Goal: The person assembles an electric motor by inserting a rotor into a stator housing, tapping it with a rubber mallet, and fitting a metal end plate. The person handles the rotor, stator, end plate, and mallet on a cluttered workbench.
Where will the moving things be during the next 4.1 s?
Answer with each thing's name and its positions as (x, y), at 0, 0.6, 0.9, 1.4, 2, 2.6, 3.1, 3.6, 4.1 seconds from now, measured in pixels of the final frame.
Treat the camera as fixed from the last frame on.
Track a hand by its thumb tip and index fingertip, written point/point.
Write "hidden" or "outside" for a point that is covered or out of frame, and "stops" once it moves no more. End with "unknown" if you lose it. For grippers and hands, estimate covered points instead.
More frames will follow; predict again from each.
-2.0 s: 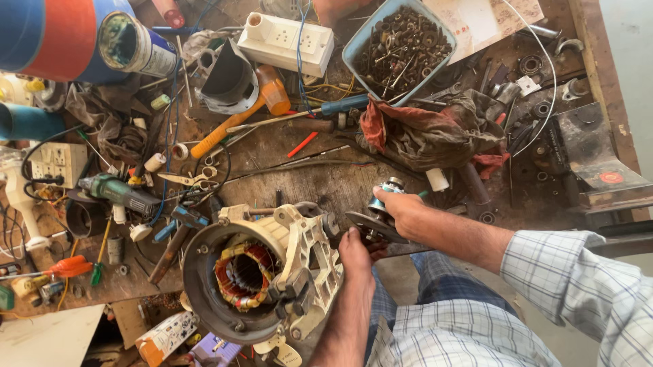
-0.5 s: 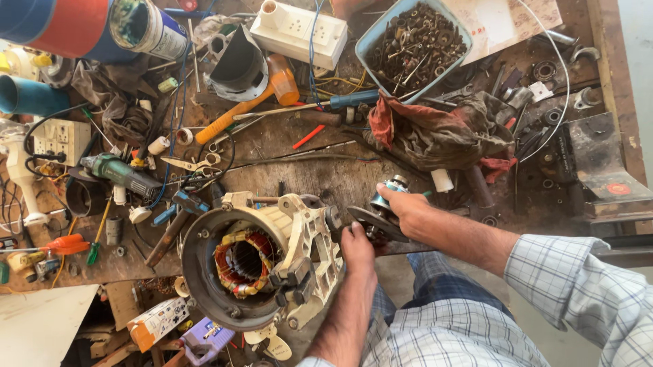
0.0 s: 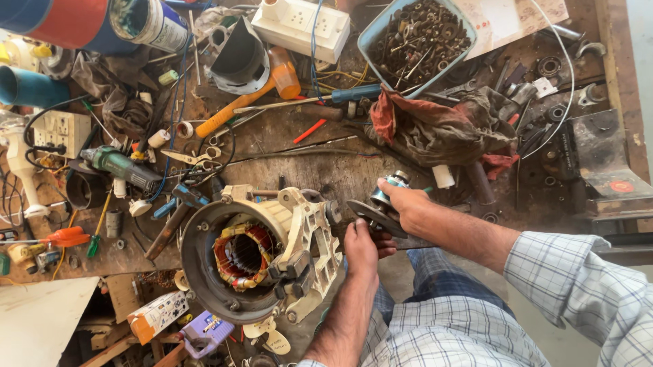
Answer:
blue rotor with round metal end plate: (382, 206) (382, 206) (382, 204) (385, 207) (386, 205) (387, 204) (386, 204) (391, 207) (397, 213)
left hand: (360, 221)/(375, 225) (368, 223)/(370, 224) (363, 222)/(381, 233) (376, 226)/(377, 227) (371, 222)/(376, 224) (373, 222)/(374, 222) (373, 224)/(385, 235) (369, 249)/(366, 248) (379, 244)/(353, 225)
right hand: (382, 180)/(386, 195) (382, 177)/(387, 192) (383, 178)/(389, 192) (383, 178)/(391, 191) (384, 177)/(392, 193) (385, 177)/(394, 193) (385, 176)/(394, 194) (399, 187)/(407, 197) (412, 213)/(412, 218)

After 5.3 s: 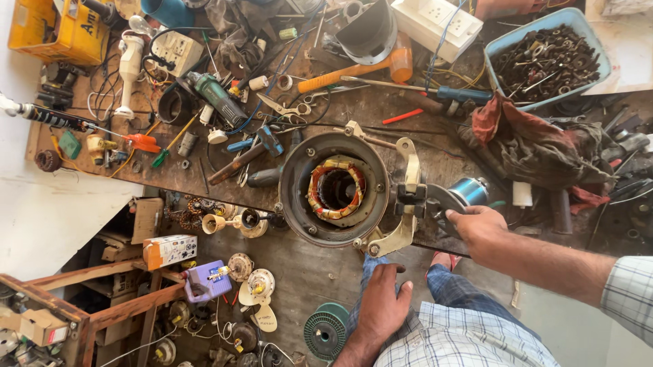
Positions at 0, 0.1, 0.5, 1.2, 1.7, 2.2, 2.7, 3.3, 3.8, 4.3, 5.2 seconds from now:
cream motor housing with copper stator windings: (347, 191) (347, 191) (347, 191) (347, 191) (347, 191) (347, 191) (347, 191) (347, 191) (330, 162) (326, 155) (327, 155)
blue rotor with round metal end plate: (456, 202) (456, 201) (457, 200) (460, 201) (468, 205) (488, 200) hidden hidden (420, 152) hidden hidden
orange rubber mallet: (367, 68) (367, 68) (367, 68) (367, 68) (367, 68) (367, 68) (367, 68) (367, 46) (298, 41) (275, 138) (272, 146)
left hand: (409, 286)/(401, 269) (408, 286)/(400, 270) (404, 283)/(396, 269) (423, 263)/(413, 250) (362, 288)/(364, 276) (269, 219)/(273, 215) (266, 143)/(261, 134) (331, 65)/(333, 52) (276, 83)/(272, 88) (244, 181)/(243, 156) (244, 186)/(237, 160)
right hand: (448, 212)/(459, 215) (448, 212)/(460, 215) (450, 211)/(460, 213) (455, 219)/(467, 217) (455, 220)/(471, 219) (484, 210)/(485, 209) (530, 206)/(524, 205) (446, 202)/(437, 190) (431, 166)/(421, 163) (421, 142)/(403, 130) (422, 134)/(409, 129)

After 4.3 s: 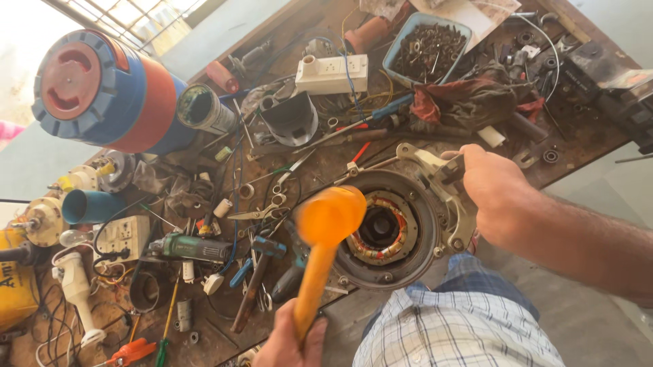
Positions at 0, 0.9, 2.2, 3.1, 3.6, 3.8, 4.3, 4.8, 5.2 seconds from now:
orange rubber mallet: (322, 250) (326, 258) (350, 265) (364, 245) (362, 228) (352, 227) (334, 249) (337, 288) (347, 280)
left hand: (318, 318)/(296, 295) (321, 324)/(294, 303) (349, 347)/(327, 325) (366, 319)/(337, 294) (356, 309)/(333, 285) (348, 304)/(325, 285) (332, 326)/(309, 303) (329, 355)/(308, 337) outside/(298, 339)
right hand: (466, 151)/(440, 155) (459, 146)/(442, 152) (470, 144)/(455, 157) (465, 148)/(446, 154) stops

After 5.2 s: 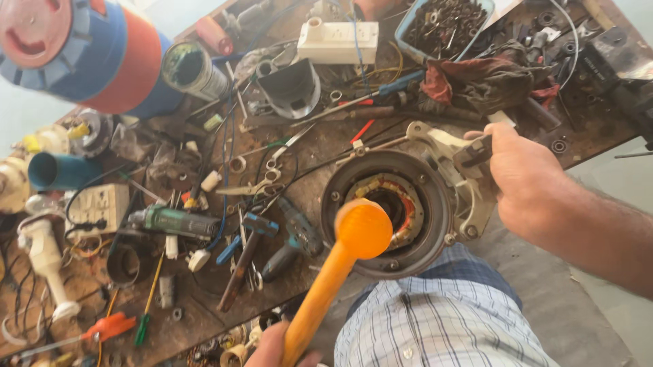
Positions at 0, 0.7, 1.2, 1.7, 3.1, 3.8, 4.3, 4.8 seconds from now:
cream motor housing with copper stator windings: (400, 207) (405, 212) (402, 209) (417, 205) (437, 225) (420, 225) (413, 222) (410, 214)
orange rubber mallet: (341, 261) (363, 227) (358, 224) (372, 234) (277, 170) (304, 176) stops
left hand: (309, 347)/(287, 318) (317, 295)/(284, 247) (324, 285)/(287, 255) (338, 319)/(325, 291) (277, 211)/(257, 196) (430, 286)/(379, 236) (405, 268)/(389, 232) (400, 178)/(411, 143)
right hand: (491, 128)/(467, 135) (489, 132)/(466, 139) (481, 126)/(460, 135) (495, 181)/(470, 145) (526, 194)/(520, 147) (521, 151)/(497, 161) (501, 193)/(497, 159) (499, 137)/(473, 148)

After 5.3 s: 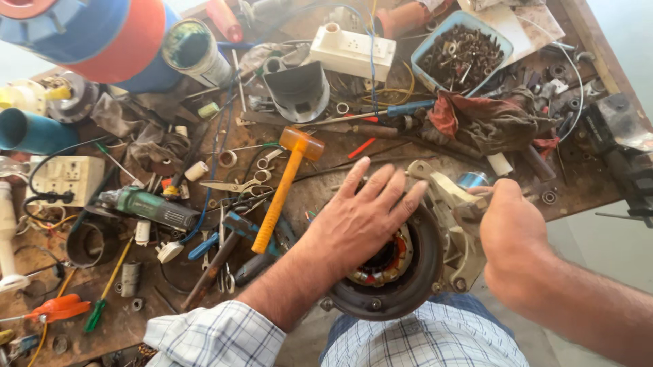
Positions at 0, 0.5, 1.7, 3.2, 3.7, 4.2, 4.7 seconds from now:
cream motor housing with copper stator windings: (396, 245) (396, 239) (389, 244) (389, 244) (389, 244) (388, 222) (393, 224)
blue rotor with round metal end plate: (470, 183) (470, 183) (470, 201) outside (615, 315) (454, 165) (438, 157)
left hand: (385, 211)/(417, 179) (368, 222)/(360, 158) (440, 360)/(424, 338) outside (333, 244)/(335, 238) (333, 215)/(339, 201) (333, 214)/(331, 211)
right hand: (499, 189)/(466, 187) (491, 181)/(468, 184) (468, 201)/(470, 198) outside/(631, 352) (620, 229)/(588, 241) (462, 156)/(451, 164) (447, 152)/(437, 155)

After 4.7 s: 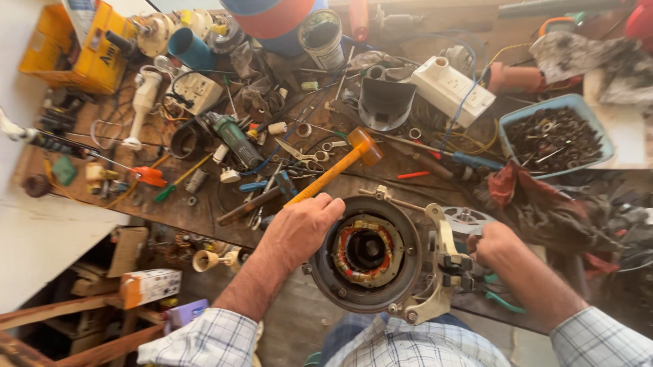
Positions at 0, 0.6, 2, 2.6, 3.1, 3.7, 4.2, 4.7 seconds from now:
cream motor housing with copper stator windings: (382, 255) (384, 259) (427, 239) (408, 245) (393, 252) (384, 260) (375, 255) (380, 253)
blue rotor with round metal end plate: (465, 224) (481, 231) stops
left hand: (332, 217)/(332, 214) (333, 221)/(329, 214) (341, 218)/(342, 208) (336, 210)/(336, 203) (321, 219)/(328, 212) (325, 222)/(337, 211) (383, 254)/(393, 244) (413, 263)/(419, 249)
right hand: (486, 227)/(475, 225) (591, 293)/(573, 300) (382, 218)/(391, 224) (372, 213)/(360, 212) (353, 213)/(342, 213) (346, 212)/(340, 217) (454, 300)/(449, 307) (487, 323)/(482, 330)

